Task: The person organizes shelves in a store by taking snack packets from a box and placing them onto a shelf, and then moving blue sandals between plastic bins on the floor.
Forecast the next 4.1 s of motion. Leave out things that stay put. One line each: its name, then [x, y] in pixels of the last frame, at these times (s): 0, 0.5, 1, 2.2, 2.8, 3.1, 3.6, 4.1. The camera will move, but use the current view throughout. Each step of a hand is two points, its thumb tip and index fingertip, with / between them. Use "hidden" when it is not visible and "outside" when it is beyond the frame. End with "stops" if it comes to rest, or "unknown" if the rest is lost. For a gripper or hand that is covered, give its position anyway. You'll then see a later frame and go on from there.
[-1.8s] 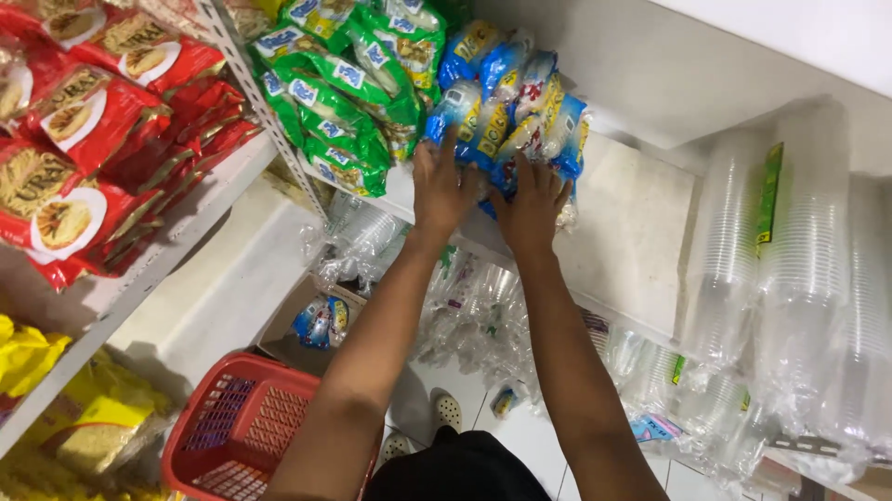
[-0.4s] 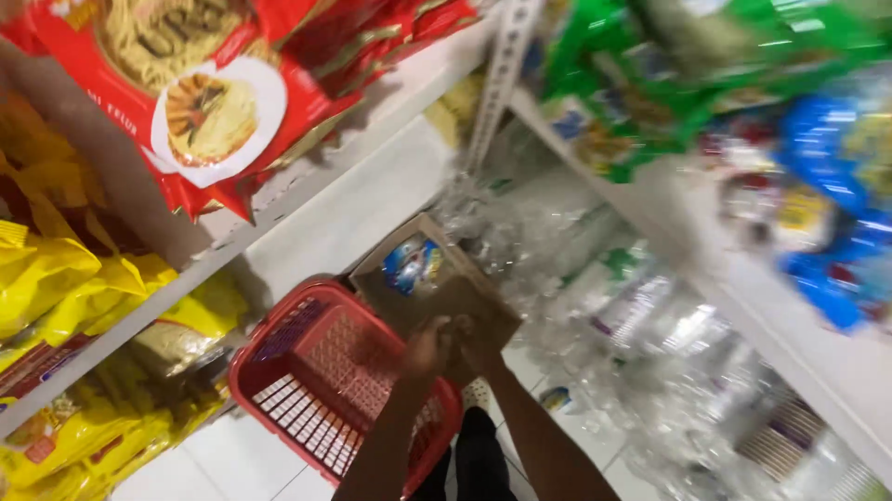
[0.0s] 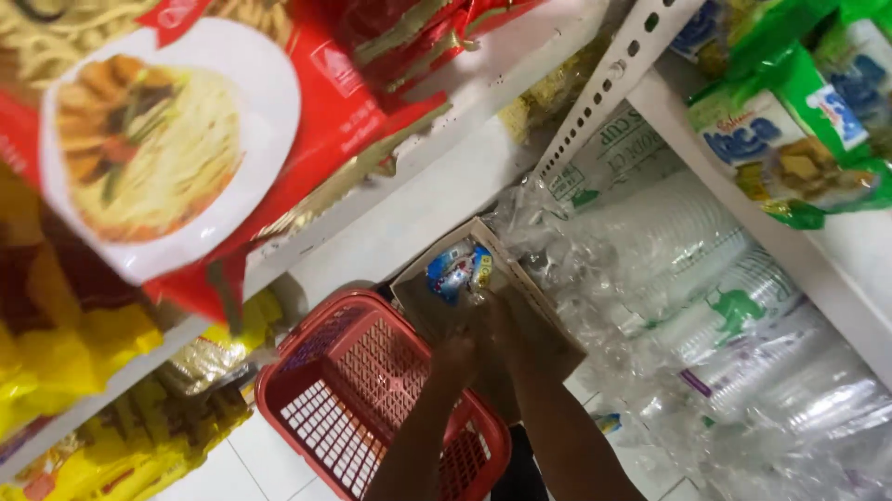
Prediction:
blue and yellow snack packet: [477, 269] [478, 279] [491, 437] outside outside outside outside outside
left hand: [475, 351]/[476, 331] [471, 356]/[477, 327] [474, 388]/[474, 358] outside/[690, 470] outside outside outside outside
right hand: [475, 312]/[477, 310] [466, 310]/[468, 310] [479, 446]/[481, 446] outside outside outside outside outside

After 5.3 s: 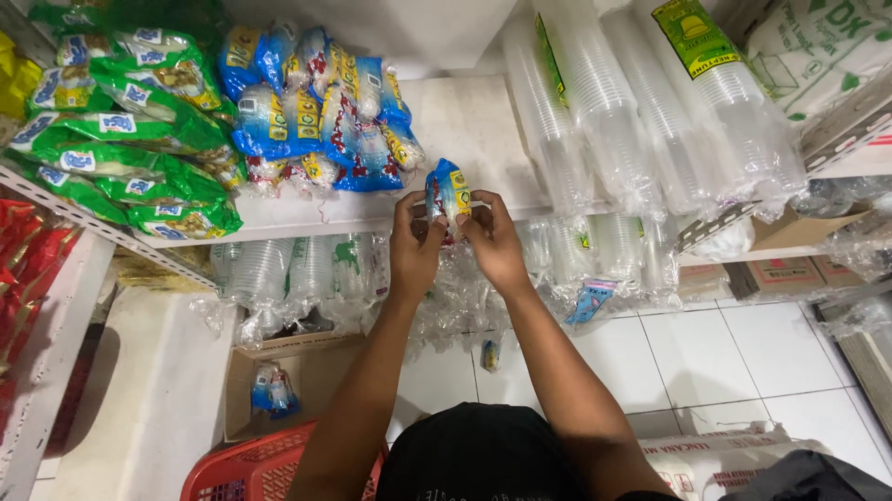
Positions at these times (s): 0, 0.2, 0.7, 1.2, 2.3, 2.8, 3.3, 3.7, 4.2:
blue and yellow snack packet: [447, 196] [441, 185] [372, 112] [328, 97] hidden hidden hidden [282, 142] [282, 142]
blue and yellow snack packet: [273, 391] [273, 391] [273, 391] [273, 391] [273, 391] [293, 407] [315, 425] [407, 393] [339, 133]
left hand: [442, 218]/[428, 193] [436, 210]/[424, 187] [364, 160]/[349, 130] [336, 170]/[325, 139] outside outside [325, 445]/[308, 438] [410, 417]/[381, 411] [344, 175]/[300, 130]
right hand: [460, 219]/[467, 197] [454, 219]/[461, 190] [380, 161]/[392, 129] [358, 143]/[363, 107] outside outside/[181, 499] [346, 429]/[340, 429] [415, 403]/[407, 401] [353, 160]/[351, 111]

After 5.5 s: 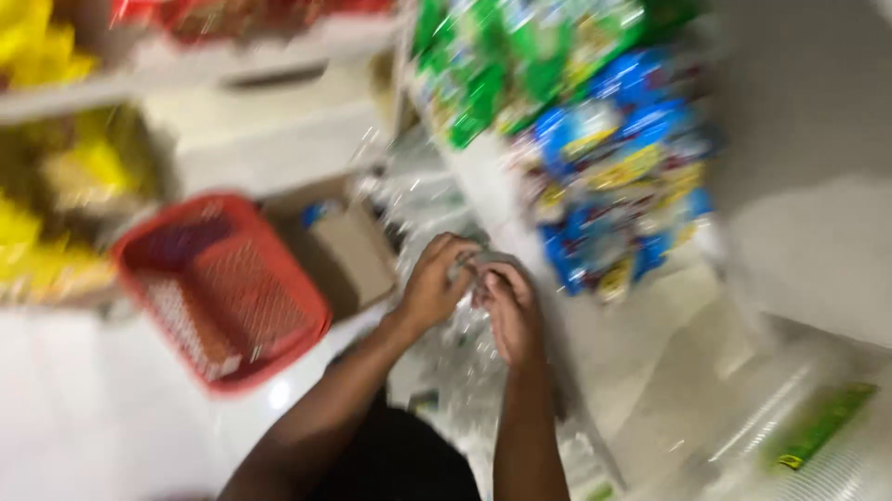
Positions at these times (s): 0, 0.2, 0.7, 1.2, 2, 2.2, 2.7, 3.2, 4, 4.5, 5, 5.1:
blue and yellow snack packet: [321, 212] [321, 212] [321, 212] [263, 250] [293, 276] [304, 325] [521, 319] [715, 157] [712, 131] hidden hidden hidden
left hand: [469, 268]/[475, 250] [351, 359]/[353, 346] [272, 374]/[275, 365] [290, 283]/[285, 281] [301, 303]/[278, 296] [310, 351]/[307, 342] [488, 336]/[493, 289] [717, 163]/[729, 120] [577, 255]/[587, 220] [268, 415]/[268, 398] outside outside
right hand: [490, 276]/[482, 268] [374, 359]/[368, 353] [306, 354]/[308, 354] [307, 269]/[308, 258] [318, 310]/[322, 302] [325, 348]/[329, 337] [507, 332]/[536, 306] [727, 159]/[760, 146] [676, 226]/[673, 212] [350, 385]/[343, 381] [221, 412]/[216, 410] [198, 425]/[193, 423]

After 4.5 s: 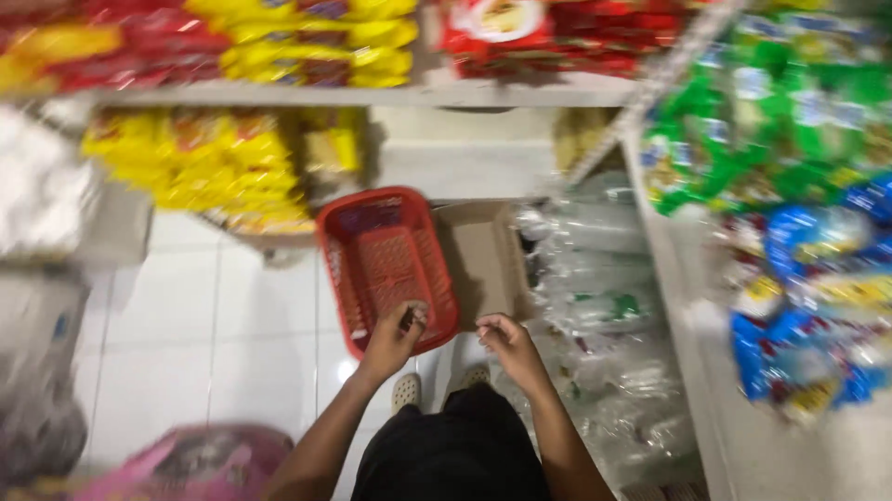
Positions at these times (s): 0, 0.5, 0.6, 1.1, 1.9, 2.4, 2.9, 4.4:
left hand: [421, 322]/[424, 309] [314, 395]/[313, 383] [300, 423]/[297, 410] outside outside outside outside outside
right hand: [486, 331]/[479, 326] [386, 305]/[382, 302] [369, 306]/[365, 304] [290, 410]/[289, 409] outside outside outside outside

